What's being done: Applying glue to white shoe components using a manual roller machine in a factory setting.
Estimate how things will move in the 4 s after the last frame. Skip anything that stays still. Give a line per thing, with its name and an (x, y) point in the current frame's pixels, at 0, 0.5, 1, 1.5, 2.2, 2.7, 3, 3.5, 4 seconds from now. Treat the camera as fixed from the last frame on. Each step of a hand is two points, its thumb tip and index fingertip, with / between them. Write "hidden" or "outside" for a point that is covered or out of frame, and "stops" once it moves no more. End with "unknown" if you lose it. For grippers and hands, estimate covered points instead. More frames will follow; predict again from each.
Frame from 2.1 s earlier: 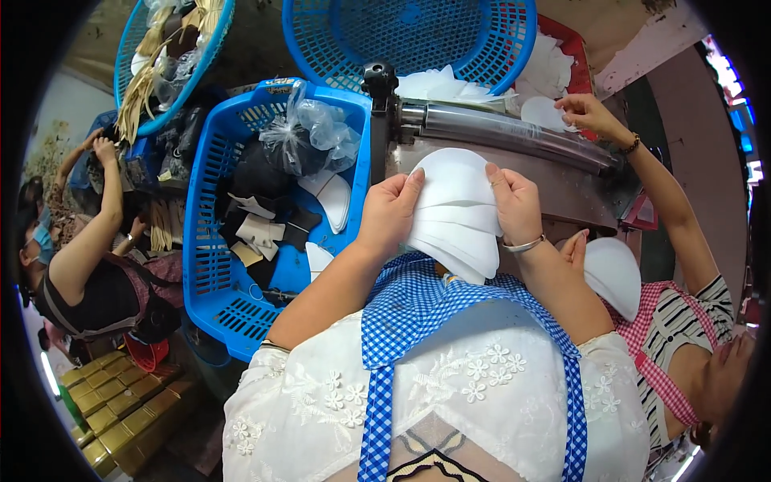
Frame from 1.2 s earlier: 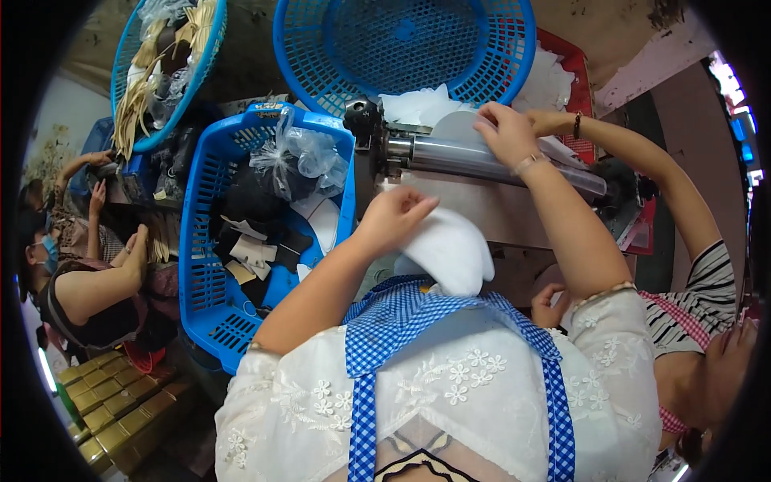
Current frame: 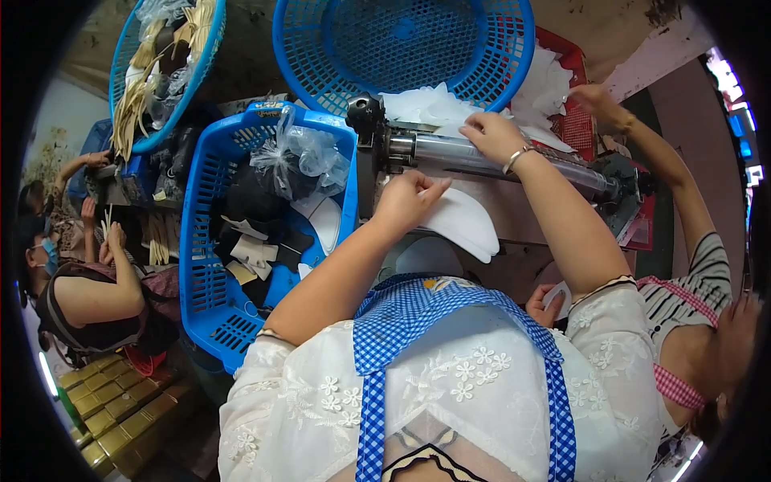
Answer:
stack of white crescent shoe pieces: (463, 222) (444, 243) (428, 241) (463, 219) (464, 210) (428, 240) (465, 215) (423, 247) (469, 209)
white crescent shoe piece: hidden (444, 195) (431, 200) (460, 111) hidden hidden hidden hidden hidden
white crescent shoe piece: hidden hidden hidden hidden hidden (445, 187) (446, 117) hidden hidden
white crescent shoe piece: hidden hidden hidden hidden hidden hidden hidden (440, 196) (447, 120)
left hand: (439, 187)/(424, 194) (420, 200)/(404, 214) (410, 214)/(401, 212) (436, 188)/(418, 194) (435, 171)/(418, 189) (411, 222)/(402, 228) (432, 171)/(420, 189) (398, 232)/(393, 234) (437, 182)/(426, 191)
right hand: (466, 136)/(471, 138) (464, 163)/(467, 152) (467, 218)/(466, 211) (451, 128)/(461, 137) (447, 134)/(453, 136) (467, 203)/(467, 196) (442, 140)/(447, 133) (465, 214)/(467, 208) (445, 132)/(456, 138)

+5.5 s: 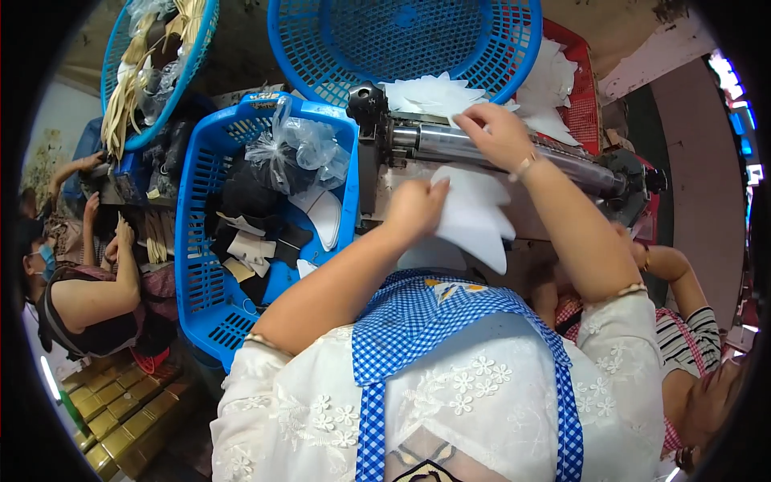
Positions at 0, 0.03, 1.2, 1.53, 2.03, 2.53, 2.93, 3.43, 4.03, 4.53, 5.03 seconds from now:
stack of white crescent shoe pieces: (472, 222) (473, 214) (437, 252) (458, 192) hidden hidden hidden hidden hidden hidden hidden
pile of glued white shoe pieces: (434, 96) (434, 96) (434, 96) (434, 96) (434, 96) (434, 96) (434, 96) (434, 96) (434, 96) (418, 96) (384, 44)
white crescent shoe piece: hidden hidden (434, 179) (452, 118) hidden hidden hidden hidden hidden hidden hidden
white crescent shoe piece: hidden hidden hidden hidden hidden (427, 120) (437, 51) (450, 40) (453, 126) hidden hidden
left hand: (439, 188)/(425, 209) (445, 178)/(430, 199) (413, 245)/(408, 239) (439, 197)/(438, 217) (421, 257)/(419, 260) (369, 274)/(373, 275) (382, 264)/(385, 263) (392, 268)/(394, 268) (389, 281)/(391, 279) (358, 270)/(362, 270) (351, 268)/(355, 266)
right hand: (461, 128)/(469, 124) (454, 125)/(463, 124) (469, 197)/(468, 190) (458, 140)/(465, 131) (451, 126)/(429, 105) (438, 131)/(423, 117) (443, 34)/(445, 39) (483, 33)/(480, 34) (477, 143)/(471, 107) (470, 111)/(450, 103) (413, 27)/(416, 3)

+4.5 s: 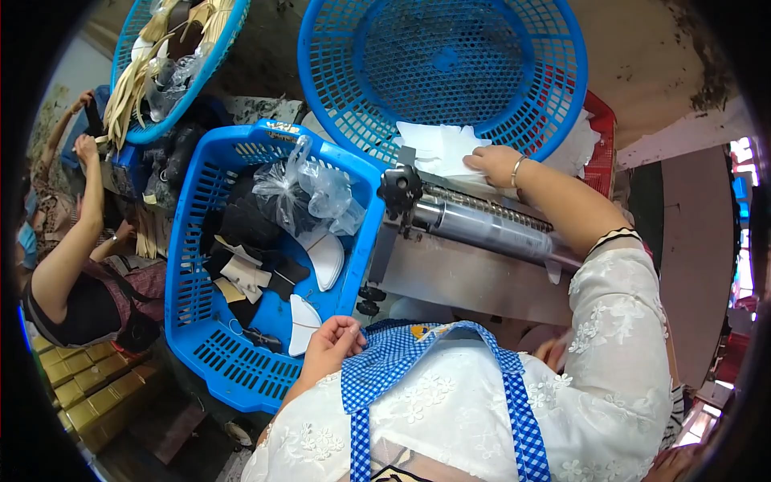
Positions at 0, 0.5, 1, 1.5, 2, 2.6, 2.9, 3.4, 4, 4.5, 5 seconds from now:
stack of white crescent shoe pieces: (424, 320) (424, 320) (424, 320) (424, 320) (431, 311) (429, 367) (435, 347) (477, 298) (443, 323) (422, 333) (484, 297)
pile of glued white shoe pieces: (441, 147) (418, 79) stops
white crescent shoe piece: hidden hidden hidden hidden hidden hidden hidden hidden (448, 254) (444, 286) (482, 176)
left hand: (356, 326)/(360, 325) (350, 324)/(354, 321) (362, 330)/(365, 326) (405, 314)/(393, 306) (416, 291)/(415, 277) (411, 318)/(408, 302) (405, 287)/(402, 285) (455, 236)/(437, 245) (424, 259)/(406, 266) (397, 290)/(390, 279) (456, 237)/(438, 247)
right hand: (489, 172)/(471, 160) (452, 73)/(460, 46) (461, 120)/(475, 93) (443, 340)/(456, 329) (426, 342)/(436, 335) (439, 311)/(440, 303) (457, 286)/(462, 289) (481, 193)/(488, 194) (484, 227)/(492, 218) (470, 310)/(468, 301) (472, 193)/(479, 197)

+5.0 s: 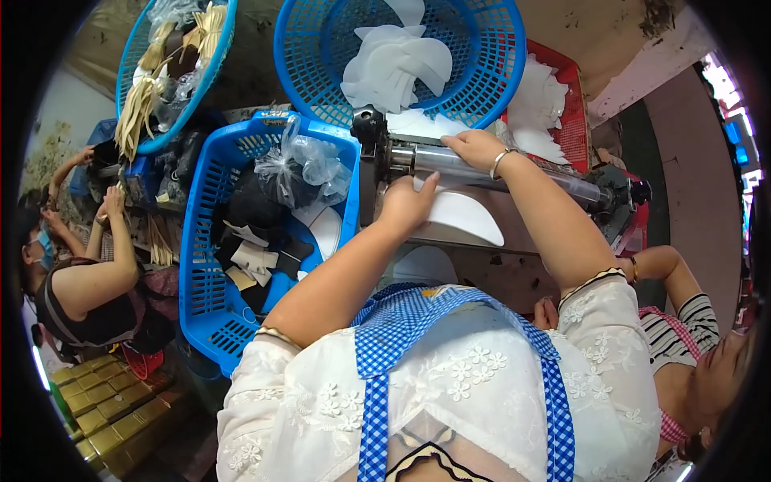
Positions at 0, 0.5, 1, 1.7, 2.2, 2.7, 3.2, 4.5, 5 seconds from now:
stack of white crescent shoe pieces: (464, 217) (430, 246) (455, 246) (445, 243) (412, 253) (459, 211) (428, 261) (467, 225) (407, 261)
white crescent shoe piece: hidden hidden hidden (446, 207) (431, 209) (440, 127) hidden hidden hidden
white crescent shoe piece: hidden hidden hidden hidden hidden hidden hidden (463, 203) (437, 219)
left hand: (436, 184)/(423, 199) (396, 231)/(394, 235) (435, 204)/(420, 220) (422, 212)/(407, 226) (390, 240)/(387, 246) (428, 202)/(420, 210) (403, 262)/(403, 257) (435, 203)/(431, 216) (377, 257)/(376, 253)
right hand: (444, 143)/(453, 150) (458, 192)/(461, 182) (467, 166)/(474, 155) (462, 168)/(468, 156) (462, 222)/(463, 218) (443, 145)/(452, 152) (426, 128)/(425, 113) (463, 148)/(469, 148) (471, 246)/(472, 239)

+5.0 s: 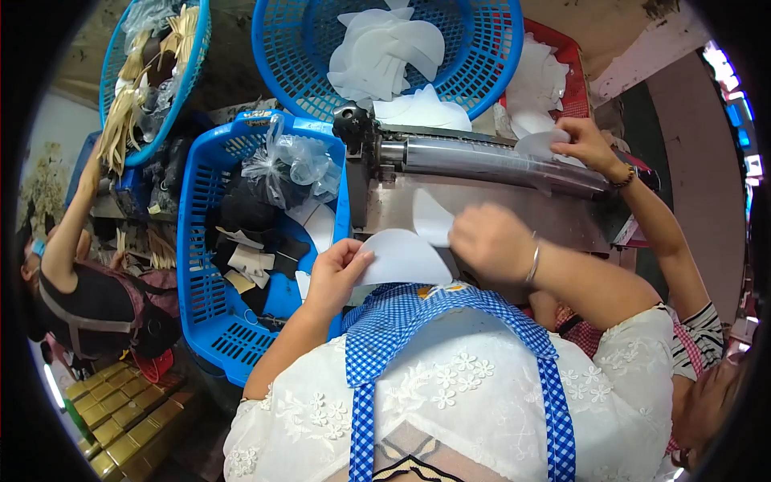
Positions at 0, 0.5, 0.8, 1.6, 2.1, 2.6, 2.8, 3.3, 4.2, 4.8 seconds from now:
stack of white crescent shoe pieces: (402, 259) (419, 242) (425, 181) hidden hidden hidden hidden hidden hidden hidden
stack of white crescent shoe pieces: (426, 262) (426, 262) (426, 262) (426, 262) (437, 265) (411, 294) (421, 285) (446, 274) (410, 259) (424, 266)
white crescent shoe piece: (431, 218) (444, 128) hidden hidden hidden hidden hidden hidden hidden hidden
left hand: (373, 255)/(372, 250) (396, 239)/(396, 243) (423, 180)/(426, 187) (422, 275)/(409, 265) (419, 254)/(416, 240) (399, 269)/(399, 259) (401, 265)/(402, 246) (427, 212)/(427, 230) (381, 233)/(383, 237) (407, 218)/(412, 214)
right hand: (466, 243)/(467, 236) (447, 187)/(453, 174) (439, 137)/(450, 132) (443, 222)/(443, 205) (457, 254)/(459, 248) (433, 268)/(431, 261) (449, 249)/(450, 246) (481, 194)/(484, 207) (447, 206)/(450, 201) (456, 208)/(458, 212)

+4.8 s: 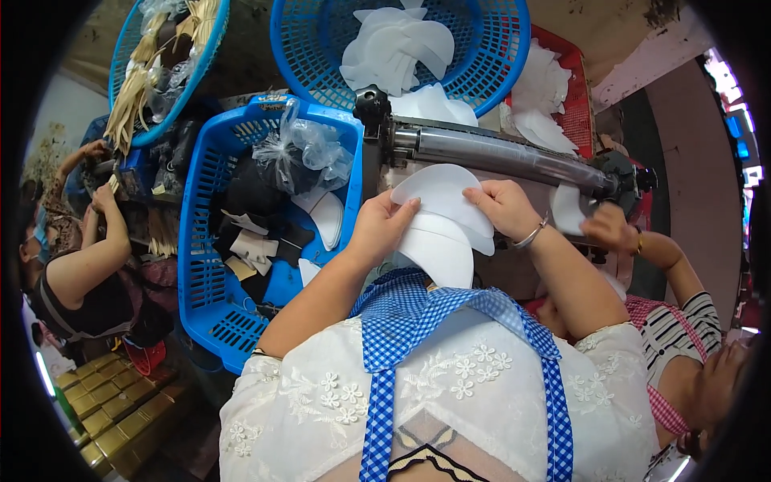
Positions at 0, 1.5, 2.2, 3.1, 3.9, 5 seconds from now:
stack of white crescent shoe pieces: (438, 243) (428, 238) (353, 247) (386, 250) (394, 266) (476, 210)
white crescent shoe piece: hidden hidden (416, 108) (449, 77) (485, 191) (465, 125)
left hand: (419, 202)/(423, 200) (410, 217)/(404, 217) (319, 258)/(322, 258) (347, 240)/(351, 238) (357, 253)/(362, 250) (450, 179)/(438, 191)
right hand: (467, 194)/(468, 200) (464, 138)/(470, 131) (419, 135)/(411, 123) (479, 70)/(477, 66) (501, 196)/(502, 191) (473, 125)/(478, 124)

